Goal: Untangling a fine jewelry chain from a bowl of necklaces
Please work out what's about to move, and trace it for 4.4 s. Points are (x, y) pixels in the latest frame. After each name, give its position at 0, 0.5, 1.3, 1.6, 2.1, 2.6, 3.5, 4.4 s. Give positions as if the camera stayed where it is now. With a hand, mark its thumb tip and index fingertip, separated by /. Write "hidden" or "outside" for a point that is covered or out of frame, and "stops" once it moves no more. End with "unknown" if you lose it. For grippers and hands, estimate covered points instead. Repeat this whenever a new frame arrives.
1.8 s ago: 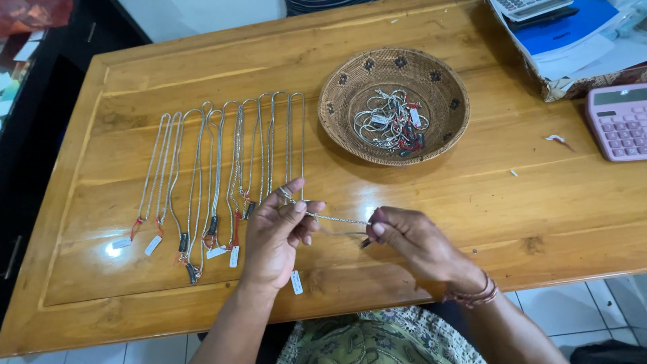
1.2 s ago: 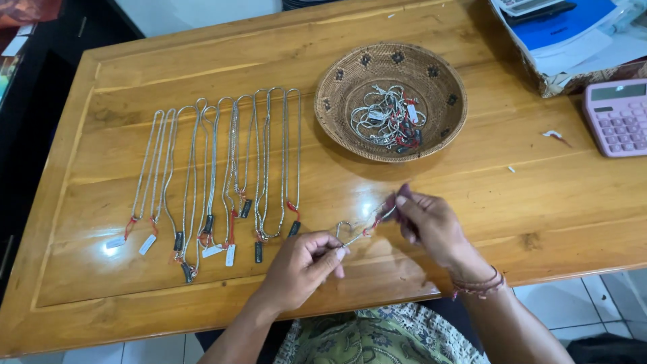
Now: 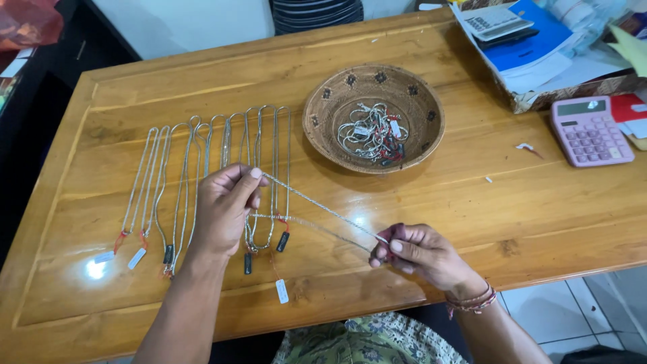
silver chain necklace with tags: (318, 214) (330, 227) (354, 263) (349, 261) (344, 262) (340, 256) (338, 255) (346, 277)
small maroon polishing cloth: (390, 241) (397, 248) (378, 268) (393, 264) (407, 275) (405, 226) (355, 255) hidden
left hand: (259, 173)/(267, 183) (288, 189)/(294, 198) (344, 247)/(362, 223) (342, 243)/(346, 213) (336, 245)/(336, 219) (329, 245)/(327, 215) (337, 267)/(319, 227) (351, 269)/(355, 284)
right hand: (392, 241)/(381, 252) (384, 269)/(375, 252) (375, 276)/(371, 241) (379, 278)/(373, 258) (391, 277)/(384, 263) (402, 238)/(391, 225) (360, 253)/(355, 260) (351, 270)/(352, 280)

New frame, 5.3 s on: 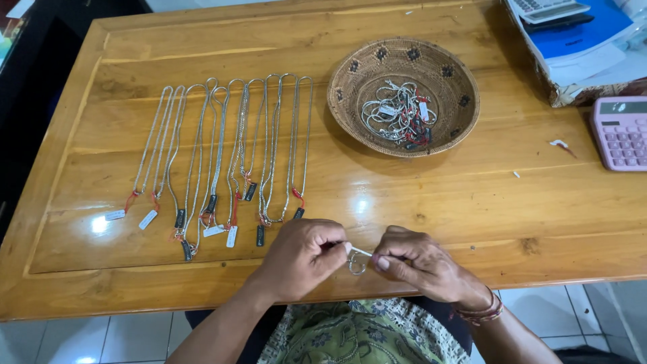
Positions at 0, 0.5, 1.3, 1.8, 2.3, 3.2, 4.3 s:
silver chain necklace with tags: (359, 257) (357, 255) (355, 243) (347, 244) (354, 254) (347, 245) (361, 230)
small maroon polishing cloth: hidden (368, 221) (372, 248) (363, 257) (374, 264) (360, 264) (397, 231)
left hand: (352, 247)/(336, 265) (360, 244)/(367, 241) (347, 228)/(324, 252) (359, 245)/(351, 258) (349, 230)/(338, 244) (367, 245)/(359, 258) (334, 226)/(325, 201)
right hand: (380, 261)/(381, 274) (376, 230)/(370, 210) (375, 249)/(366, 246) (372, 254)/(352, 246) (377, 266)/(371, 269) (366, 262)/(354, 265) (406, 224)/(394, 227)

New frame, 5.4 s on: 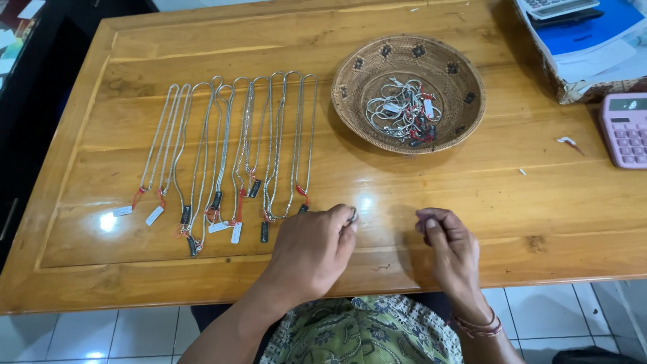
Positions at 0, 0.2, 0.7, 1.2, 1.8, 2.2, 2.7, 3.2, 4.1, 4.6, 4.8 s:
silver chain necklace with tags: (353, 215) (371, 214) (347, 222) (393, 222) (399, 227) (393, 227) (414, 220) (400, 226) (416, 222) (419, 225) (400, 234)
small maroon polishing cloth: (427, 221) (398, 238) (412, 244) (448, 224) (487, 202) (444, 209) hidden hidden hidden hidden hidden
left hand: (351, 225)/(346, 239) (362, 225)/(357, 225) (286, 190)/(298, 176) (325, 228)/(327, 225) (328, 249)/(328, 241) (339, 252)/(336, 241) (343, 250)/(337, 250) (337, 251)/(335, 258) (341, 254)/(333, 260) (340, 254)/(333, 264) (338, 249)/(332, 258)
right hand: (431, 222)/(419, 215) (375, 255)/(377, 216) (402, 241)/(399, 240) (468, 198)/(467, 208) (471, 198)/(474, 203) (442, 216)/(442, 191) (353, 239)/(349, 230) (419, 222)/(408, 220) (349, 245)/(342, 238) (348, 252)/(344, 253) (459, 216)/(455, 204)

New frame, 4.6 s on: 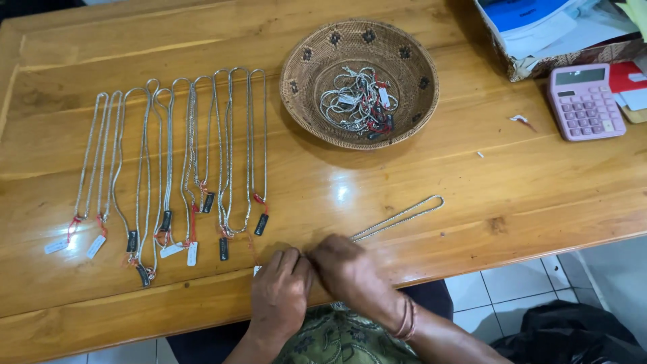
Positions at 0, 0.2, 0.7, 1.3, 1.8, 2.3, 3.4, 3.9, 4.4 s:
silver chain necklace with tags: (384, 223) (364, 235) (309, 258) (222, 197) (264, 129) (257, 137) (287, 147) stops
small maroon polishing cloth: hidden hidden (372, 242) (330, 83) hidden hidden hidden hidden hidden
round woven bowl: (360, 84) (360, 84) (360, 84) (360, 84) (360, 84) (360, 84) (358, 88) (375, 119) (374, 141)
tangle of silver necklaces: (359, 102) (359, 102) (359, 102) (359, 102) (359, 102) (359, 102) (357, 102) (371, 136) (374, 156)
left hand: (308, 263)/(302, 274) (305, 258)/(299, 268) (312, 240)/(308, 243) (208, 249)/(199, 232) (276, 197)/(279, 184) (287, 210)/(282, 203) (455, 349)/(492, 340) (340, 179)/(347, 166) (350, 135)/(355, 136)
right hand: (316, 260)/(311, 261) (424, 206)/(419, 193) (350, 246)/(354, 247) (303, 88)/(307, 90) (284, 65)/(287, 73) (263, 64)/(271, 77) (371, 141)/(366, 140) (395, 195)/(393, 191) (390, 147)/(389, 140)

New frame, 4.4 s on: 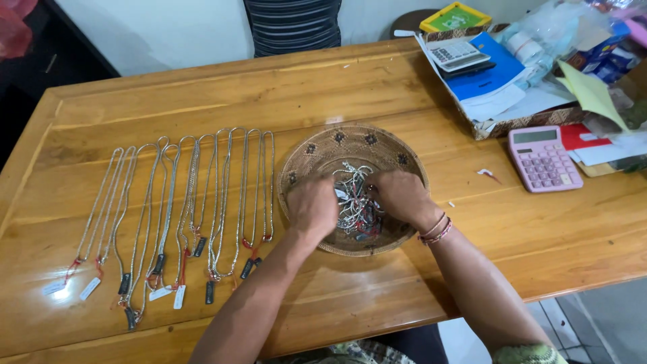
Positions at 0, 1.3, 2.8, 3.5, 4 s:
tangle of silver necklaces: (356, 202) (355, 202) (353, 197) (350, 181) (318, 184)
fine silver chain with white tag: hidden hidden (342, 70) (306, 116) (307, 183)
left hand: (330, 184)/(336, 185) (346, 157)/(357, 169) outside (292, 20)/(288, 20) (290, 114)/(285, 120)
right hand: (369, 194)/(369, 188) (387, 193)/(379, 192) (397, 159)/(399, 157) (351, 212)/(337, 205) (329, 237)/(328, 222)

